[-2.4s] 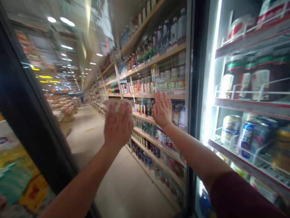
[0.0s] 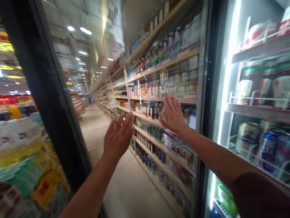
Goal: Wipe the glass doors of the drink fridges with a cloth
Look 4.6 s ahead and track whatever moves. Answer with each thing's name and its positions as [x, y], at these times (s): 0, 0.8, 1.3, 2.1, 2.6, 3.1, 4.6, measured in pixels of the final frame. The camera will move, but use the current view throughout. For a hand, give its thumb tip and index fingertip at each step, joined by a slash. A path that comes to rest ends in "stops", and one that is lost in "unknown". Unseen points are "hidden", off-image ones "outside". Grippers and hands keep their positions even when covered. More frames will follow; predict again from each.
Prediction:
small pale cloth: [170, 108] [139, 121] [120, 125] [113, 152] [135, 123] [162, 115] [145, 133]
left hand: [132, 128]/[136, 117] [125, 130]/[126, 119] [122, 146]/[117, 136] [104, 150]/[94, 129] [115, 144]/[102, 131] [118, 142]/[106, 130] [118, 143]/[106, 131]
right hand: [161, 112]/[164, 96] [133, 132]/[122, 121] [123, 135]/[112, 126] [117, 162]/[103, 155] [137, 135]/[124, 123] [155, 127]/[151, 113] [137, 139]/[134, 123]

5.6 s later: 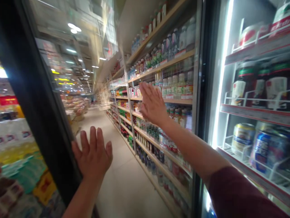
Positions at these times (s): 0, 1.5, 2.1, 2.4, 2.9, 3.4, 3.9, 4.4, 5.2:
small pale cloth: [150, 97] [154, 115] [170, 100] [160, 108] [165, 101] [163, 104] [166, 108] [159, 113] [167, 118]
black-framed glass fridge door: [130, 110] [133, 113] [133, 112] [133, 112] [135, 113] [138, 113] [140, 116] [137, 116] [137, 115]
left hand: [110, 143]/[100, 131] [142, 113]/[137, 96] [142, 113]/[138, 96] [142, 112]/[137, 96] [142, 113]/[137, 97] [142, 113]/[135, 97] [144, 113]/[137, 96] stops
right hand: [141, 110]/[137, 93] [153, 121]/[148, 107] [162, 107]/[166, 90] [155, 113]/[152, 97] [157, 107]/[161, 90] [157, 110]/[160, 94] [159, 110]/[158, 95] [153, 116]/[151, 102] [159, 119]/[159, 105]

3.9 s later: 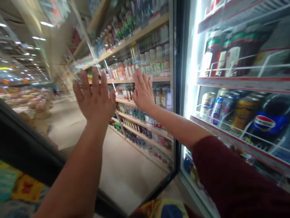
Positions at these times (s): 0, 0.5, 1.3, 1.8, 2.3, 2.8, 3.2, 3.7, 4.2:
small pale cloth: [142, 85] [136, 92] [144, 96] [145, 99] [133, 87] [131, 82] [136, 87] [131, 81] [149, 99]
left hand: [117, 92]/[104, 73] [115, 93]/[104, 73] [115, 92]/[105, 73] [114, 93]/[105, 73] [112, 93]/[105, 73] stops
right hand: [135, 88]/[132, 72] [130, 96]/[125, 80] [136, 98]/[135, 83] [139, 101]/[138, 87] [128, 91]/[124, 76] [128, 88]/[122, 72] [131, 92]/[126, 76] [131, 86]/[127, 73] [144, 104]/[146, 93]

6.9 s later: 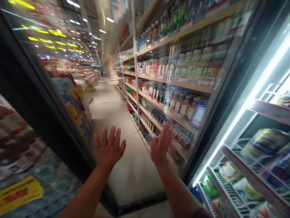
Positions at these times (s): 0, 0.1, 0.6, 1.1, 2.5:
small pale cloth: [162, 139] [156, 138] [146, 141] [147, 133] [153, 124]
left hand: [124, 139]/[120, 129] [124, 139]/[120, 128] [124, 139]/[121, 128] [124, 141]/[119, 131] [120, 140]/[112, 129]
right hand: [159, 137]/[168, 128] [149, 138]/[155, 127] [141, 142]/[139, 130] [142, 134]/[148, 124] [143, 130]/[145, 114]

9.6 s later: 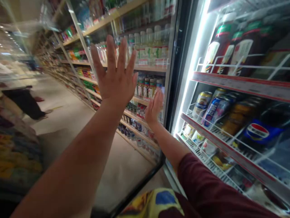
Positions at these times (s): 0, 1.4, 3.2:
small pale cloth: [155, 104] [145, 100] [138, 82]
right hand: [152, 103]/[158, 91] [138, 103]/[138, 90] [136, 88]/[130, 81]

